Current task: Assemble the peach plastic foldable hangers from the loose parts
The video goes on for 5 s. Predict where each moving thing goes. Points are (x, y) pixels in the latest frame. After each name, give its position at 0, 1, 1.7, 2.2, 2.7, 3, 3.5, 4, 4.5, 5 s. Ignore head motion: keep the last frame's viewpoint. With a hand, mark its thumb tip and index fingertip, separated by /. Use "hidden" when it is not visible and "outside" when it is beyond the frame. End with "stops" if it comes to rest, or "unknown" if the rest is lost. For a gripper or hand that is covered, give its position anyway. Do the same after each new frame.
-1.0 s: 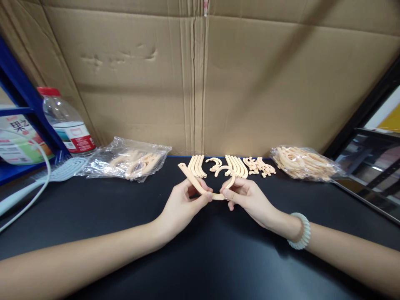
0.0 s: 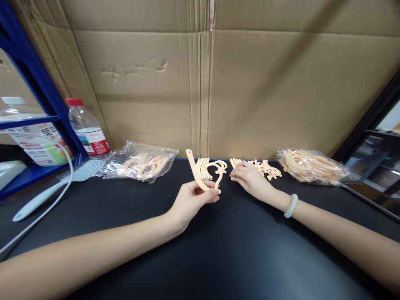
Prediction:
peach plastic hanger arm: (198, 177) (199, 178) (203, 182) (205, 183) (203, 181) (203, 181) (202, 177) (198, 177) (204, 193) (204, 191)
peach plastic hanger hook: (220, 173) (223, 176) (217, 186) (218, 185) (219, 182) (219, 181) (220, 176) (224, 169) (231, 177) (228, 178)
peach plastic hanger arm: (234, 166) (234, 171) (237, 175) (235, 179) (236, 181) (236, 181) (249, 190) (248, 186) (250, 195) (246, 193)
left hand: (223, 191)/(218, 187) (224, 194)/(221, 191) (227, 202)/(222, 200) (225, 205)/(218, 201) (223, 203)/(217, 199) (223, 203)/(217, 200) (224, 195)/(218, 193) (212, 179)/(206, 180) (201, 193)/(199, 191) (203, 190)/(198, 192)
right hand: (234, 177)/(230, 180) (235, 184)/(239, 173) (228, 194)/(226, 189) (227, 200)/(224, 195) (225, 203)/(225, 198) (224, 204)/(226, 199) (225, 202)/(231, 195) (254, 190)/(254, 184) (256, 197)/(258, 193) (252, 196)/(257, 194)

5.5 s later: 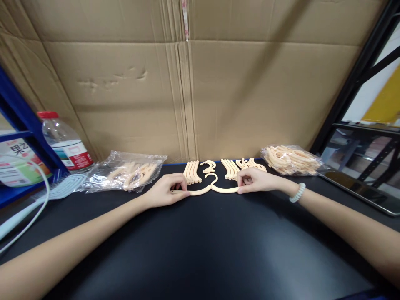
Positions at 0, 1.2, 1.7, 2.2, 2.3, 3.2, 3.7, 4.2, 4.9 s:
left hand: (189, 193)/(185, 195) (175, 181)/(176, 185) (176, 182)/(177, 187) (179, 179)/(180, 183) (179, 179)/(180, 184) (180, 179)/(180, 182) (176, 180)/(178, 183) (180, 182)/(189, 177) (181, 180)/(186, 184)
right hand: (238, 194)/(242, 190) (249, 190)/(250, 188) (250, 190)/(250, 185) (248, 179)/(254, 181) (249, 175)/(255, 180) (249, 164)/(260, 173) (248, 163)/(256, 172) (208, 173)/(207, 167) (216, 152)/(215, 155)

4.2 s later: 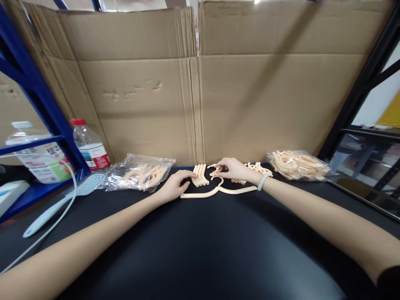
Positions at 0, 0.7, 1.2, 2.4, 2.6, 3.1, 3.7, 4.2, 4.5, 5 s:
peach plastic hanger arm: (194, 173) (192, 175) (190, 166) (197, 198) (197, 200) (199, 204) (199, 204) (196, 203) (191, 200) (190, 199)
peach plastic hanger hook: (216, 167) (220, 162) (232, 173) (232, 183) (229, 185) (227, 185) (231, 188) (229, 193) (221, 188) (220, 187)
left hand: (190, 183)/(198, 178) (190, 181)/(195, 185) (189, 173)/(193, 178) (210, 204)/(206, 204) (210, 206)/(207, 206) (212, 209)/(210, 212) (215, 211)/(212, 212) (222, 217)/(216, 208) (218, 212)/(215, 208) (218, 211)/(215, 208)
right hand: (215, 175)/(214, 170) (223, 156)/(222, 158) (239, 159)/(238, 164) (223, 202)/(221, 201) (223, 202)/(220, 203) (222, 201)/(224, 204) (221, 204)/(228, 207) (217, 215)/(221, 215) (229, 180)/(227, 182) (232, 180)/(230, 182)

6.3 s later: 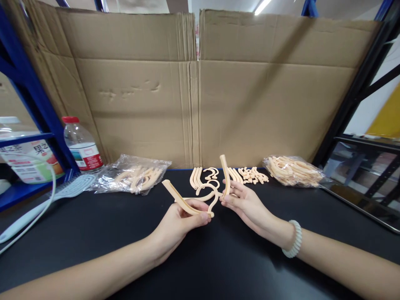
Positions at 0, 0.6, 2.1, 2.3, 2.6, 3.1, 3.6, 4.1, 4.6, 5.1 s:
peach plastic hanger arm: (183, 204) (182, 205) (181, 204) (180, 203) (179, 200) (198, 198) (197, 206) stops
peach plastic hanger hook: (216, 192) (214, 194) (213, 194) (211, 191) (209, 185) (225, 177) (222, 188) stops
peach plastic hanger arm: (227, 178) (227, 188) (230, 195) (231, 195) (232, 194) (242, 193) (239, 202) stops
left hand: (213, 217)/(208, 212) (212, 218)/(207, 215) (211, 215)/(206, 214) (210, 214)/(204, 211) (205, 206)/(202, 203) (185, 197)/(184, 194) (184, 204)/(184, 203) stops
right hand: (223, 199)/(224, 183) (217, 209)/(215, 196) (213, 218)/(216, 210) (213, 217)/(219, 208) (221, 206)/(224, 198) (247, 196)/(249, 190) (243, 201)/(246, 199) (244, 200)/(247, 199) (239, 197)/(241, 195) (241, 199)/(243, 200)

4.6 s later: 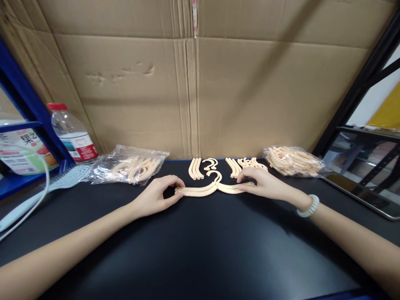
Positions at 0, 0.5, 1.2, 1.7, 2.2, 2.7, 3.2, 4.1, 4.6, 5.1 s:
left hand: (182, 192)/(185, 190) (182, 192)/(185, 193) (181, 185)/(183, 187) (173, 183)/(176, 189) (170, 181)/(175, 186) (173, 180)/(177, 184) (174, 181)/(177, 185) (174, 181)/(177, 187) (172, 181)/(176, 184) (175, 177)/(179, 177)
right hand: (238, 187)/(239, 185) (240, 188)/(242, 189) (243, 178)/(242, 182) (248, 193)/(246, 189) (246, 191)/(245, 189) (245, 183)/(246, 183) (254, 173)/(262, 175) (249, 177)/(256, 182) (249, 177)/(256, 183) (245, 167)/(250, 176)

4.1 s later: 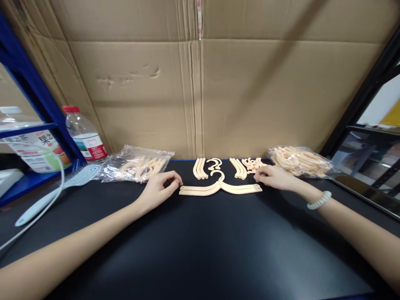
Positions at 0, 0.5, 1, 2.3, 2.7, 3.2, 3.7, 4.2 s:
peach plastic hanger arm: (195, 167) (195, 167) (195, 167) (193, 166) (189, 162) (200, 190) (194, 188) (195, 195)
peach plastic hanger hook: (216, 160) (216, 160) (216, 160) (214, 160) (217, 159) (223, 164) (246, 180) (236, 177)
left hand: (180, 180)/(182, 186) (177, 180)/(181, 183) (180, 176)/(184, 176) (195, 164)/(193, 160) (192, 160)/(191, 158) (206, 188)/(205, 186) (203, 190)/(196, 187) (208, 199)/(201, 198)
right hand: (254, 177)/(261, 182) (253, 177)/(261, 183) (249, 167)/(254, 176) (208, 161)/(210, 162) (219, 152)/(219, 153) (228, 170)/(227, 164) (230, 190)/(234, 186) (225, 198)/(226, 193)

